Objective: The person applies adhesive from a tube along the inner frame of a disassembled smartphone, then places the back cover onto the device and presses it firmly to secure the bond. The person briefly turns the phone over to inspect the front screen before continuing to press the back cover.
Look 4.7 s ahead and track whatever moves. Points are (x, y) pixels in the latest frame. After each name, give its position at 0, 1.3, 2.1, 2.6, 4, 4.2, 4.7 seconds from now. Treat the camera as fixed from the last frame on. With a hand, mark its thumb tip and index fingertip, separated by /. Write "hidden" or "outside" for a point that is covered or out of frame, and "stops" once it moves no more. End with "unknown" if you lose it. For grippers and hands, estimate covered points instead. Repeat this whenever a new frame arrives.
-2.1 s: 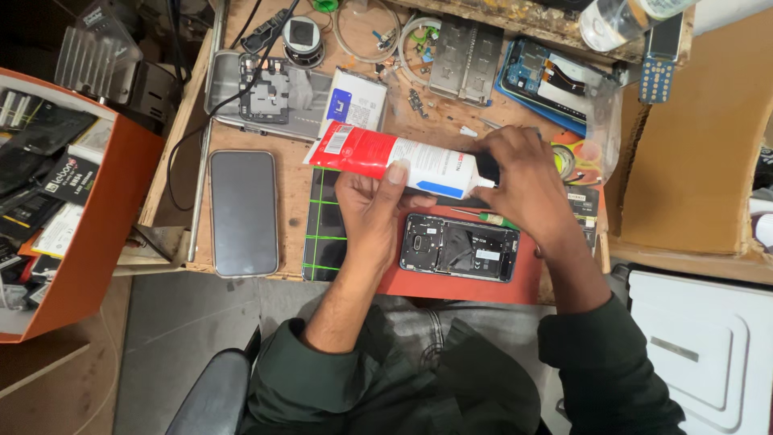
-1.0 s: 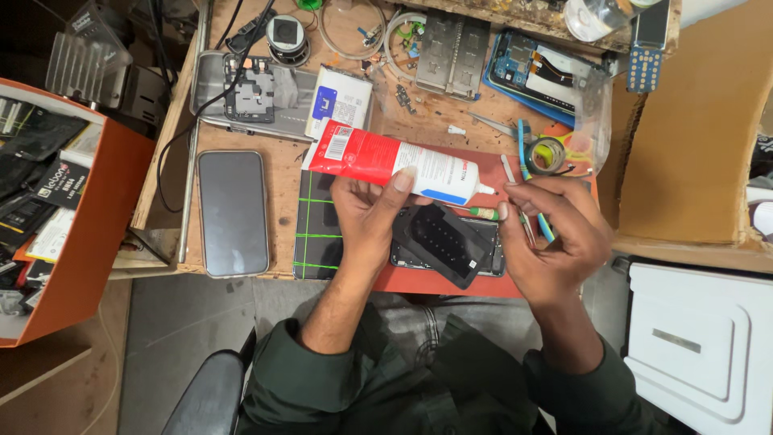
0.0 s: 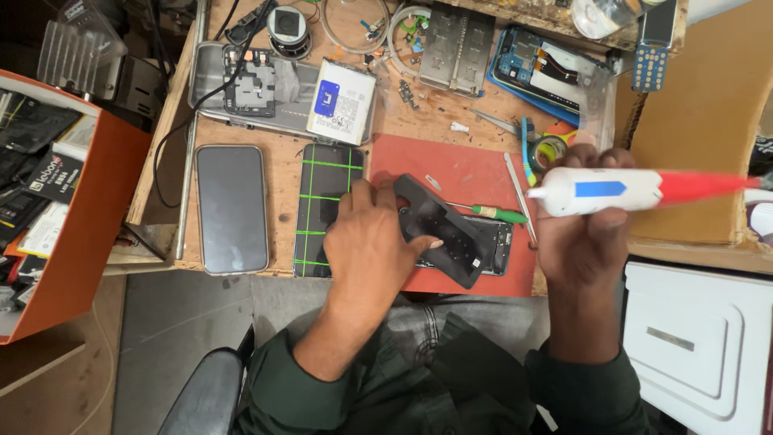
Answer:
red and white adhesive tube: (650, 190) (705, 219) (607, 214) (494, 222) (475, 222) stops
phone back cover, black inside and blue outside: (440, 231) (408, 206) (515, 374) (415, 372) (416, 346) stops
left hand: (434, 245)/(388, 179) (399, 204)/(412, 154) (490, 374)/(522, 331) (442, 395)/(442, 313) (404, 376)/(411, 343) stops
right hand: (613, 226)/(601, 180) (722, 261)/(674, 192) (585, 228)/(588, 193) (464, 235)/(488, 198) (444, 238)/(468, 198) (442, 238)/(462, 202) (446, 235)/(475, 195)

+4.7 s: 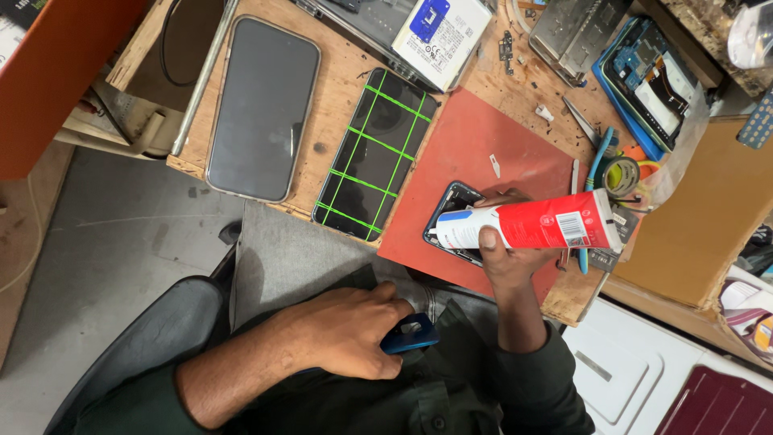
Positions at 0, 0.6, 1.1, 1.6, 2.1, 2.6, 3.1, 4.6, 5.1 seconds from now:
red and white adhesive tube: (522, 225) (523, 223) (527, 222) (529, 221) (525, 224) (532, 220) (530, 221) (537, 216) (539, 215)
phone back cover, black inside and blue outside: (405, 336) (404, 335) (404, 336) (405, 336) (405, 336) (405, 336) (404, 335) (383, 279) (374, 273)
left hand: (388, 371)/(399, 331) (389, 370)/(398, 330) (389, 370)/(396, 329) (390, 368)/(398, 329) (390, 369)/(397, 328) (389, 369)/(396, 329) (388, 369)/(395, 328) (414, 267)/(436, 215) (391, 230)/(418, 203)
right hand: (483, 230)/(526, 195) (488, 229)/(527, 196) (490, 228)/(532, 194) (493, 224)/(526, 194) (487, 225)/(514, 195) (494, 222)/(522, 192) (494, 223)/(522, 191) (503, 215)/(526, 195) (507, 212)/(519, 198)

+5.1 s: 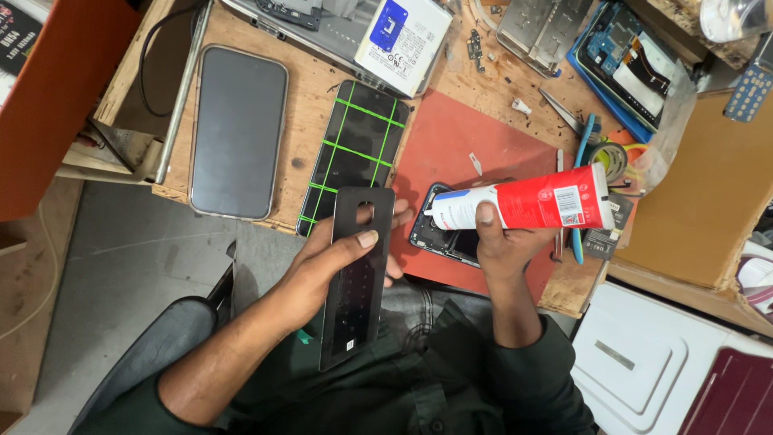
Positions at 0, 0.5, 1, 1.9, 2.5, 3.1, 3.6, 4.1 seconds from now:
right hand: (485, 204)/(498, 188) (484, 206)/(504, 187) (488, 203)/(514, 183) (490, 199)/(512, 180) (494, 198)/(509, 183) (498, 194)/(509, 180) (500, 196)/(520, 180) (499, 192)/(509, 179)

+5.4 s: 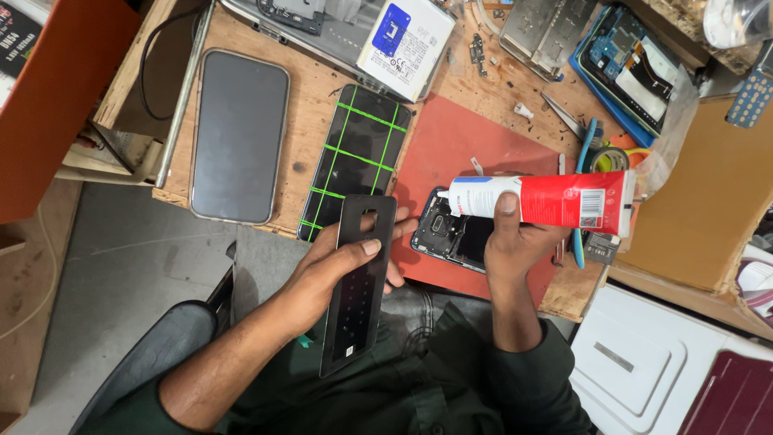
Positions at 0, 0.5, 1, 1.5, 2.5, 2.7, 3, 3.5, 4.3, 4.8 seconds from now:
red and white adhesive tube: (540, 199) (538, 200) (542, 198) (544, 190) (554, 196) (555, 198) (558, 202) (565, 204) (573, 208) (579, 212)
right hand: (509, 197)/(511, 184) (507, 194)/(512, 183) (511, 190)/(506, 184) (513, 182)/(509, 184) (526, 186)/(533, 183) (521, 190)/(534, 183) (525, 191)/(546, 181) (533, 195)/(562, 185) (543, 198)/(555, 192) (548, 205)/(568, 197)

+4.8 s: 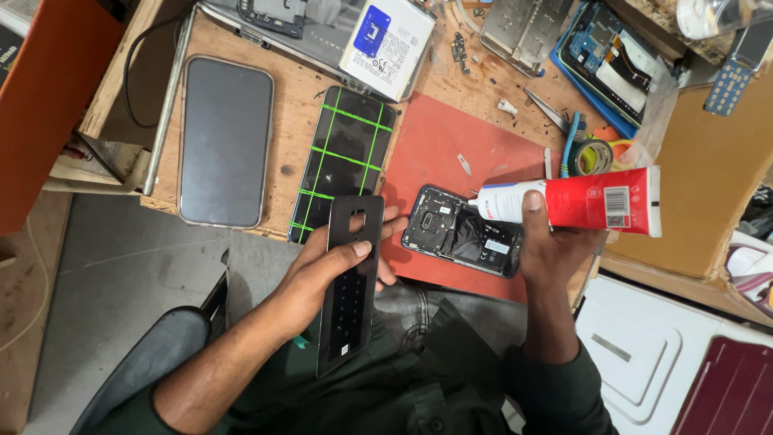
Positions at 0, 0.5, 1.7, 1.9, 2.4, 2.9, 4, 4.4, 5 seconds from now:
red and white adhesive tube: (565, 202) (569, 210) (566, 208) (566, 210) (565, 209) (571, 210) (522, 198) (542, 207) (584, 230)
phone back cover, black inside and blue outside: (350, 284) (350, 284) (348, 283) (348, 283) (347, 283) (347, 282) (350, 287) (349, 287) (376, 304)
left hand: (362, 244)/(392, 210) (363, 243)/(393, 210) (362, 243)/(392, 209) (361, 243)/(391, 210) (359, 244)/(390, 209) (358, 244)/(389, 209) (361, 250)/(388, 211) (361, 252)/(388, 212) (394, 284)/(415, 231)
right hand: (535, 196)/(554, 187) (537, 202)/(558, 191) (532, 201)/(551, 189) (536, 202)/(571, 187) (533, 201)/(554, 190) (538, 202)/(569, 190) (509, 207)/(473, 196) (526, 218)/(501, 214) (544, 222)/(551, 202)

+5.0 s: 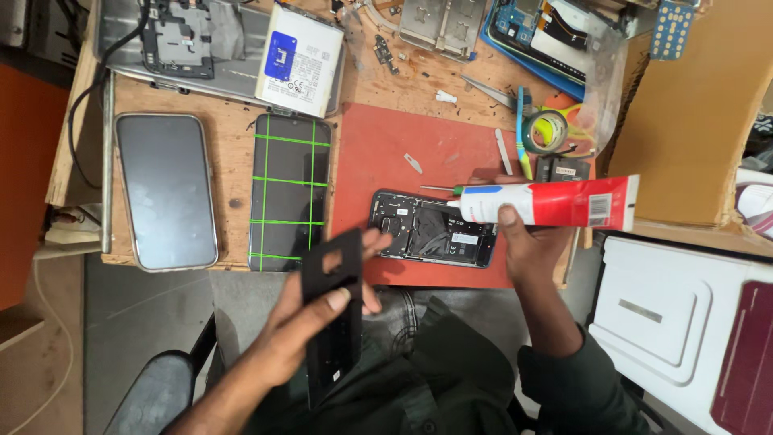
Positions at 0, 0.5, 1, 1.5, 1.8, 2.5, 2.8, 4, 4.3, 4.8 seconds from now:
red and white adhesive tube: (547, 204) (530, 205) (536, 213) (548, 213) (556, 214) (576, 218) (585, 223) (589, 242) (587, 246) (582, 258)
phone back cover, black inside and blue outside: (332, 318) (359, 331) (365, 335) stops
left hand: (342, 296)/(368, 237) (383, 321)/(404, 274) (399, 321)/(404, 252) (400, 322)/(404, 250) (400, 320)/(408, 250) (399, 324)/(406, 249) (399, 324)/(407, 250) (401, 327)/(409, 255) (401, 328)/(411, 255) (403, 326)/(407, 248)
right hand: (504, 204)/(513, 181) (482, 205)/(490, 184) (489, 211)/(492, 188) (506, 213)/(512, 192) (509, 213)/(516, 191) (531, 217)/(546, 197) (539, 218)/(548, 198) (544, 237)/(556, 215) (541, 241)/(554, 219) (534, 252)/(546, 228)

